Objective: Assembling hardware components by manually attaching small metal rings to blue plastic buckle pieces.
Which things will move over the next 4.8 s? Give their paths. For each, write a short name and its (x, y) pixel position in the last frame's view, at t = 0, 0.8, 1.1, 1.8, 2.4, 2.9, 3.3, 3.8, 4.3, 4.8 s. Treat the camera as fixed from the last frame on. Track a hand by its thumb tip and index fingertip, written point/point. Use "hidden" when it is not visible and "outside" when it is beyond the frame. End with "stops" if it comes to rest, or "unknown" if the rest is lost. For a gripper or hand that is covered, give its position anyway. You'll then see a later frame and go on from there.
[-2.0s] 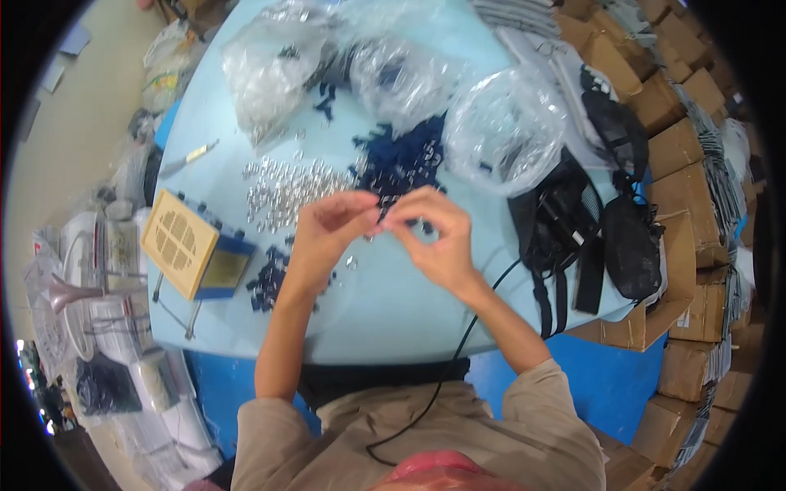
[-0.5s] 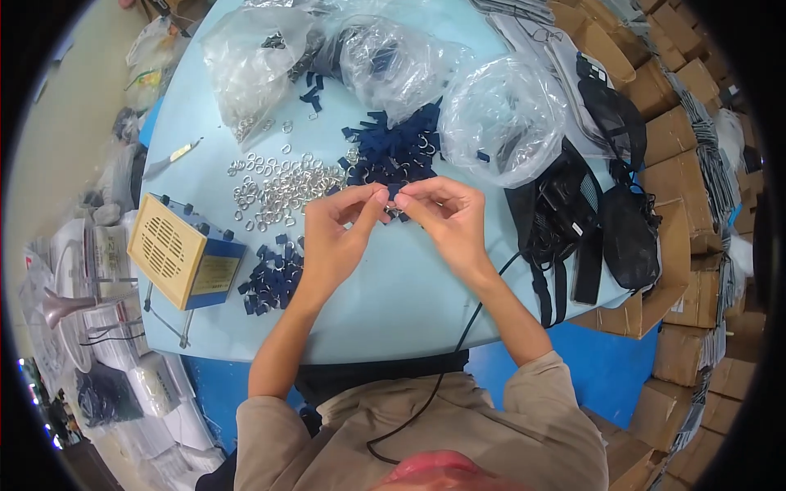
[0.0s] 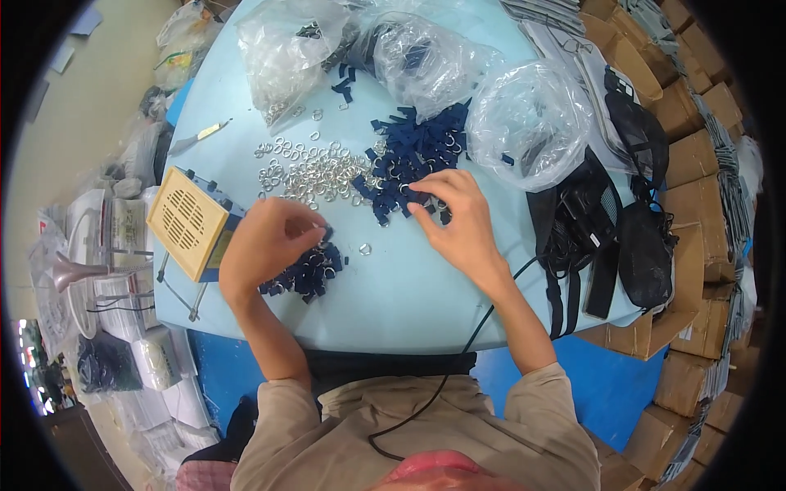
navy blue tab with metal ring: hidden hidden hidden hidden hidden (398, 202) (397, 196) (408, 189) stops
left hand: (329, 240)/(330, 229) (407, 197)/(406, 189) (406, 199)/(407, 193) (403, 200)/(404, 192) (347, 201)/(343, 189) (391, 197)/(391, 190) (391, 186)/(391, 181) (400, 195)/(401, 187) stops
right hand: (418, 207)/(418, 192) (419, 202)/(420, 185) (414, 203)/(419, 181) (419, 198)/(423, 192) (402, 220)/(397, 202) (404, 219)/(405, 209) (410, 205)/(412, 196) (415, 193)/(415, 186) stops

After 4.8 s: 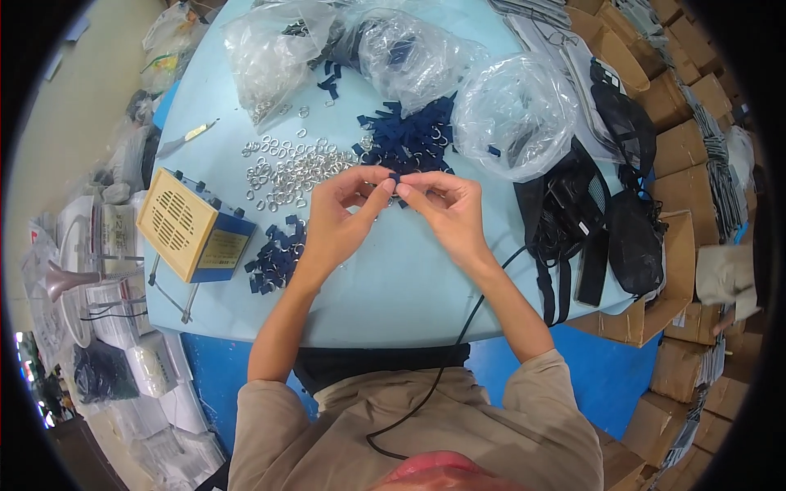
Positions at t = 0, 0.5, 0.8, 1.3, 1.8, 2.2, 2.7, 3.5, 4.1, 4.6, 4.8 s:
navy blue tab with metal ring: (394, 180) (351, 169) (462, 127) hidden hidden hidden hidden hidden hidden hidden hidden
navy blue tab with metal ring: hidden hidden hidden hidden (398, 187) (404, 174) (398, 176) (399, 175) (404, 175) (405, 172) (405, 178)
left hand: (388, 186)/(390, 179) (345, 172)/(340, 168) (454, 138)/(449, 124) (365, 170)/(371, 161) (380, 177)/(387, 169) (391, 176)/(393, 165) (392, 178)/(393, 173) (391, 180)/(394, 170) (394, 177)/(396, 176) (401, 173)/(402, 172) (400, 176)/(402, 174)
right hand: (401, 188)/(400, 179) (391, 201)/(392, 197) (393, 209)/(394, 198) (403, 198)/(405, 191) (410, 202)/(406, 183) (409, 187)/(410, 167) (403, 183)/(400, 171) (403, 180)/(405, 172) (407, 177)/(406, 164) (411, 175)/(414, 163) (411, 176)/(415, 166)

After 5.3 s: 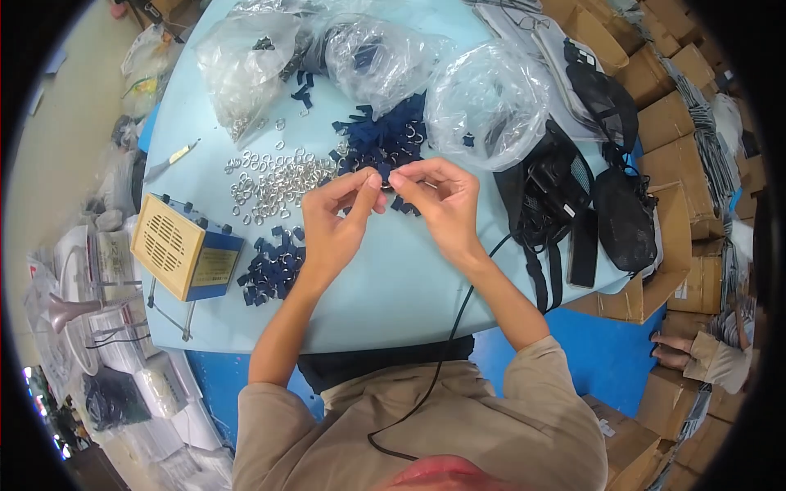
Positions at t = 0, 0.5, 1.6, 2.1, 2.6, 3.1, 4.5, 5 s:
navy blue tab with metal ring: hidden hidden (372, 197) (381, 191) (381, 182) (379, 186) hidden hidden
left hand: (376, 181)/(383, 180) (364, 191)/(362, 184) (368, 202)/(371, 188) (375, 200)/(376, 192) (373, 188)/(372, 183) (372, 192)/(372, 187) (348, 192)/(345, 185) (368, 194)/(368, 184)
right hand: (395, 180)/(398, 173) (394, 183)/(396, 176) (386, 202)/(384, 189) (385, 187)/(388, 175) (382, 190)/(386, 172) (386, 190)/(392, 177) (378, 199)/(374, 180) (377, 189)/(379, 184)

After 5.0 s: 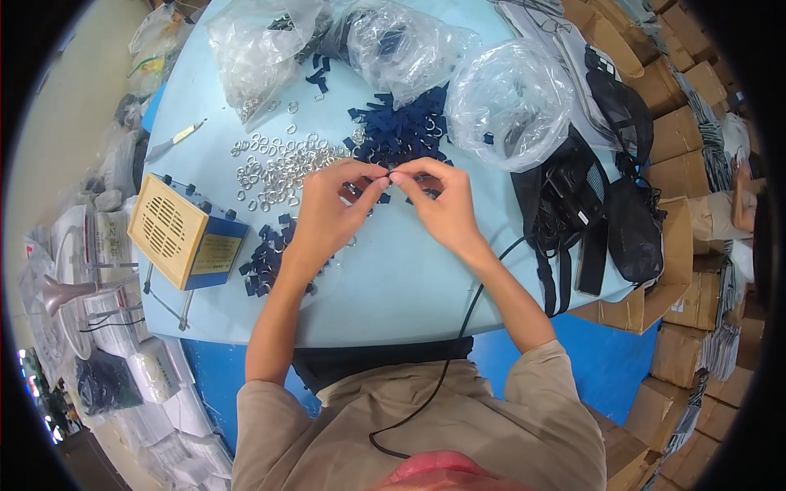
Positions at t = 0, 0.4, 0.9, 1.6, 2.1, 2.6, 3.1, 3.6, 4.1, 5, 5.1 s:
navy blue tab with metal ring: hidden hidden hidden (389, 201) (391, 180) (389, 181) (385, 189) hidden hidden hidden hidden
navy blue tab with metal ring: hidden hidden hidden hidden hidden hidden hidden (382, 197) (388, 178) (387, 187) (386, 187)
left hand: (384, 183)/(383, 173) (380, 180)/(379, 175) (381, 182)/(383, 182) (314, 176)/(314, 169) (380, 190)/(384, 180) (384, 188)/(382, 184) (374, 193)/(375, 191) (351, 189)/(350, 180) (376, 187)/(376, 182) (378, 192)/(381, 188) (378, 192)/(381, 188)
right hand: (393, 179)/(395, 174) (392, 183)/(393, 172) (397, 187)/(404, 174) (392, 207)/(390, 194) (396, 188)/(396, 172) (393, 188)/(396, 177) (394, 190)/(394, 183) (388, 207)/(386, 194) (393, 190)/(398, 176) stops

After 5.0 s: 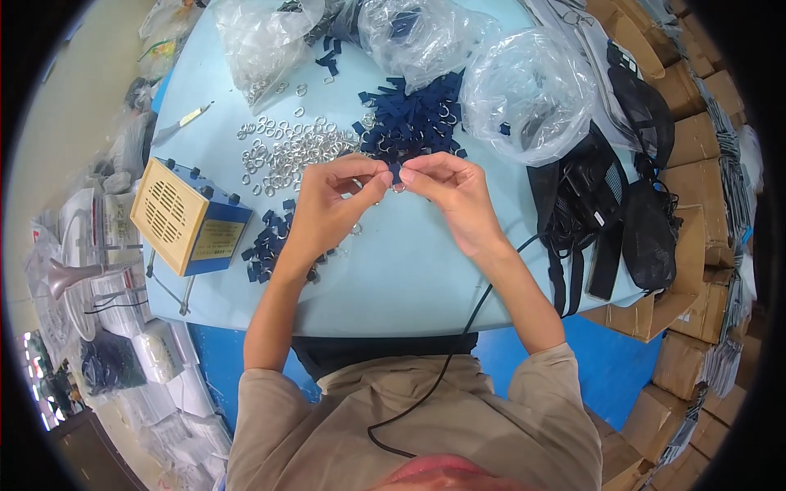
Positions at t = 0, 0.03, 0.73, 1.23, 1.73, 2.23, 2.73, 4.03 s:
navy blue tab with metal ring: hidden hidden (372, 187) (385, 180) (393, 175) (394, 169) (396, 185) (429, 163)
left hand: (386, 180)/(389, 176) (385, 180)/(389, 176) (368, 189)/(366, 176) (377, 184)/(378, 176) (382, 180)/(386, 165) (384, 180)/(394, 158) (391, 192)/(395, 181) (410, 176)/(411, 171)
right hand: (405, 177)/(403, 166) (405, 177)/(403, 167) (400, 192)/(399, 177) (394, 194)/(392, 178) (392, 188)/(392, 181) (404, 167)/(390, 175) (401, 179)/(397, 199) (438, 161)/(431, 153)

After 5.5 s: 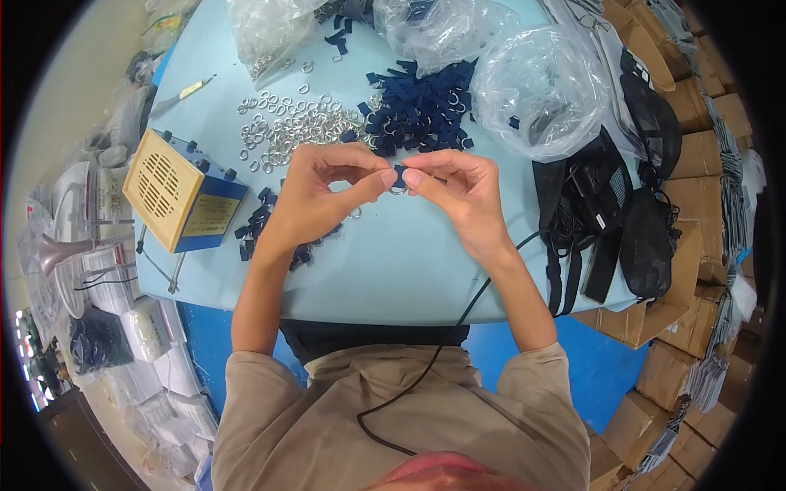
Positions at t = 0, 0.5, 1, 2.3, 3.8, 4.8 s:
navy blue tab with metal ring: (399, 178) (399, 181) (403, 177) (522, 130) stops
navy blue tab with metal ring: hidden hidden hidden hidden (371, 179) (398, 161)
left hand: (390, 178)/(390, 177) (390, 179)/(395, 183) (391, 171)/(396, 176) (390, 155)/(389, 151) (332, 163)/(331, 159) (388, 162)/(391, 153)
right hand: (410, 178)/(403, 162) (408, 183)/(404, 168) (414, 187)/(413, 171) (401, 166)/(404, 152) (382, 197)/(380, 179) (397, 173)/(401, 158)

